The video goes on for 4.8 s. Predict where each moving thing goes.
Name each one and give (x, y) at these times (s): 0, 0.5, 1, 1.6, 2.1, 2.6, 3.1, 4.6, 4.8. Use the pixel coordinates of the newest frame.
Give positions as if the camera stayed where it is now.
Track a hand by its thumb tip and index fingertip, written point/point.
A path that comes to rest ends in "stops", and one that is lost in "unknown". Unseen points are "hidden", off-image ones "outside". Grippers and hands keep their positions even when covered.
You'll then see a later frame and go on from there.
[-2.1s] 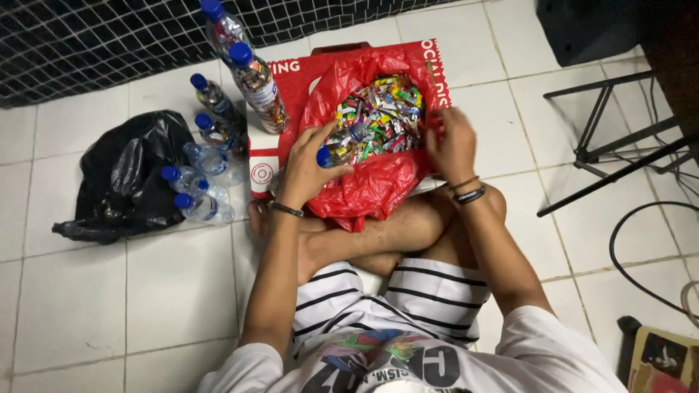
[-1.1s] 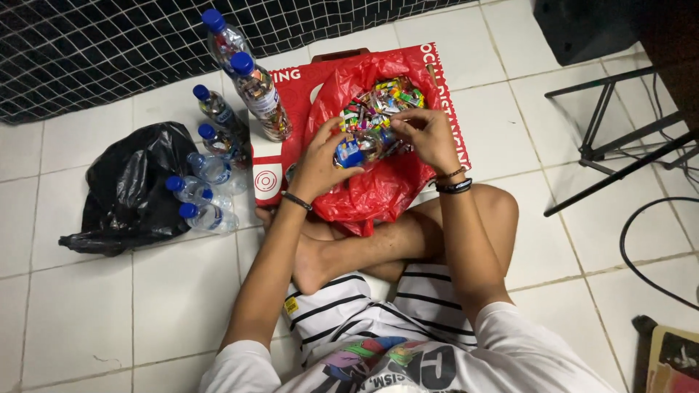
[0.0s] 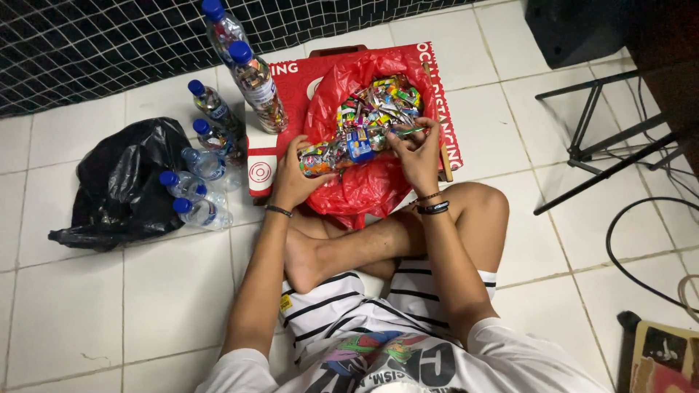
clear plastic bottle with blue label, partly filled with wrappers: (352, 148) (351, 146) (350, 146) (350, 144) (350, 149) (350, 147) (349, 147) (322, 138) (327, 139)
left hand: (335, 178)/(305, 137) (334, 177)/(310, 147) (332, 175)/(309, 149) (331, 176)/(308, 151) (332, 176)/(309, 152) (333, 177)/(310, 153) (332, 175)/(309, 152) (327, 173)/(294, 150) (330, 176)/(298, 151)
right hand: (389, 136)/(417, 121) (415, 131)/(408, 112) (402, 126)/(405, 119) (398, 122)/(403, 101) (395, 131)/(386, 136) (397, 119)/(401, 107) (403, 116)/(402, 107) (396, 106)/(393, 98) (391, 104)/(388, 96)

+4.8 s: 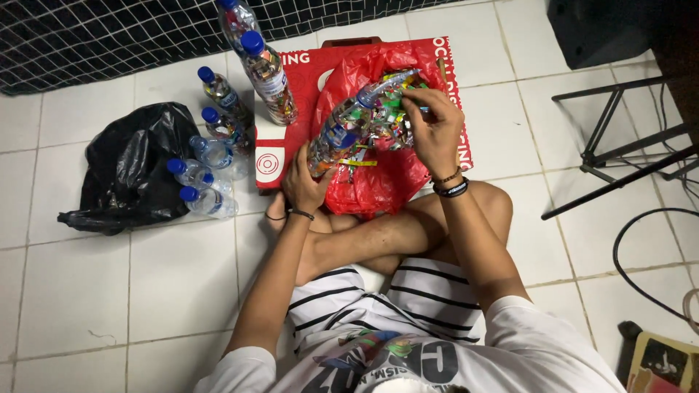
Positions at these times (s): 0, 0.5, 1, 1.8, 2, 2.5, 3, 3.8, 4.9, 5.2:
clear plastic bottle with blue label, partly filled with wrappers: (337, 133) (346, 142) (349, 141) (354, 138) (354, 138) (351, 133) (349, 133) stops
green wrapper strip: hidden hidden hidden (419, 90) (413, 84) (395, 68) hidden hidden (380, 105) (382, 103)
right hand: (406, 100)/(403, 92) (394, 101)/(389, 96) (393, 120)/(388, 110) (419, 102)/(434, 67) (421, 90)/(435, 64) (419, 72)/(436, 51) (420, 103)/(407, 91) (402, 118)/(388, 108) (402, 86)/(405, 69) (400, 91)/(396, 78)

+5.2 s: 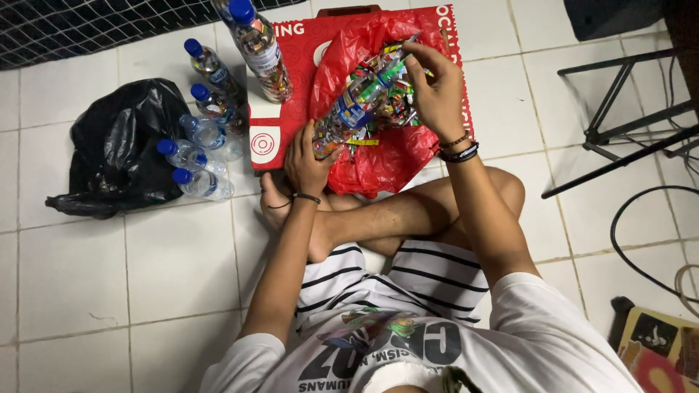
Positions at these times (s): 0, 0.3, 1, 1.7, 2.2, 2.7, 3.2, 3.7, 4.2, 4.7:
clear plastic bottle with blue label, partly filled with wrappers: (348, 114) (351, 115) (352, 117) (352, 117) (352, 116) (351, 116) (352, 114) (360, 116) (366, 111) (365, 111)
right hand: (408, 61)/(403, 45) (399, 68)/(394, 62) (409, 69)/(404, 67) (399, 75)/(398, 77) (402, 70)/(407, 56) (405, 69)/(408, 65) (401, 76)/(408, 52) (412, 65)/(420, 46) (425, 77)/(425, 72) (417, 80)/(417, 72)

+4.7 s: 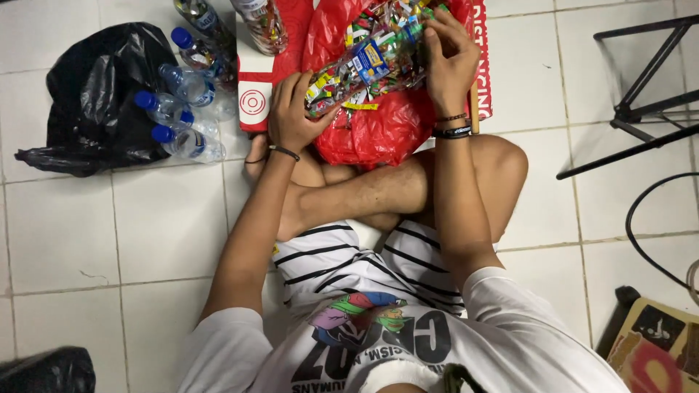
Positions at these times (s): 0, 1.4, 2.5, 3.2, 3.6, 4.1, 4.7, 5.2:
clear plastic bottle with blue label, partly filled with wrappers: (363, 66) (352, 60) (323, 58) (320, 60) (333, 64) (335, 67) (338, 70) (340, 71)
left hand: (334, 105)/(310, 71) (334, 103)/(301, 69) (315, 92)/(279, 59) (315, 92)/(282, 59) (310, 98)/(284, 60) (307, 100)/(286, 61) stops
right hand: (425, 31)/(426, 22) (430, 41)/(433, 22) (393, 76)/(394, 53) (373, 91)/(372, 62) (419, 46)/(423, 32) (413, 55)/(419, 37) (407, 59)/(410, 35) (407, 53)/(398, 50)

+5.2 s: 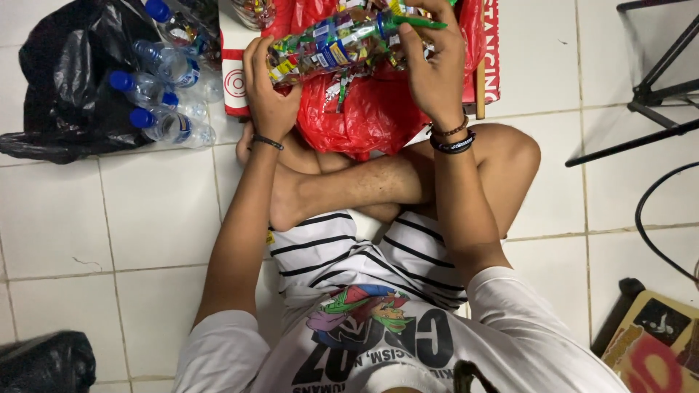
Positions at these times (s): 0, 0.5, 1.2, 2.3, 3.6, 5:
yellow and white wrapper piece: hidden (414, 12) (402, 16) (392, 22) (397, 27) (393, 30)
right hand: (402, 26)/(392, 22) (401, 27)/(405, 68) (403, 27)/(416, 16) (404, 32)/(400, 22) (401, 39)/outside (410, 34)/(401, 16)

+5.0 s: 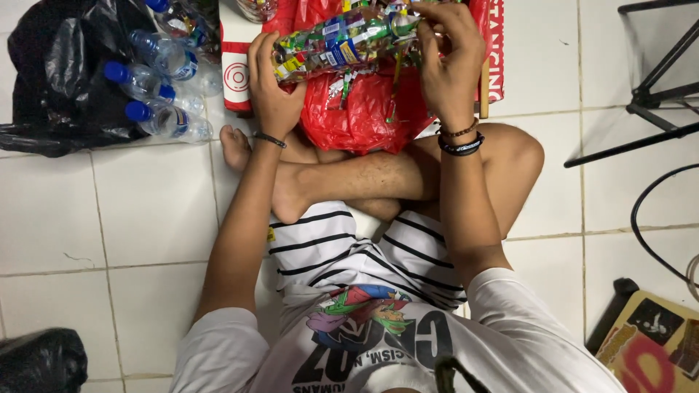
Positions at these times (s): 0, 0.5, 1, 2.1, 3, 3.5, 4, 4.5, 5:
right hand: (420, 26)/(413, 7) (413, 33)/(402, 20) (415, 26)/(404, 16) (415, 39)/outside (411, 24)/(410, 11) (391, 83)/(407, 58) (408, 61)/(410, 51) (389, 72)/(386, 67) (434, 13)/outside

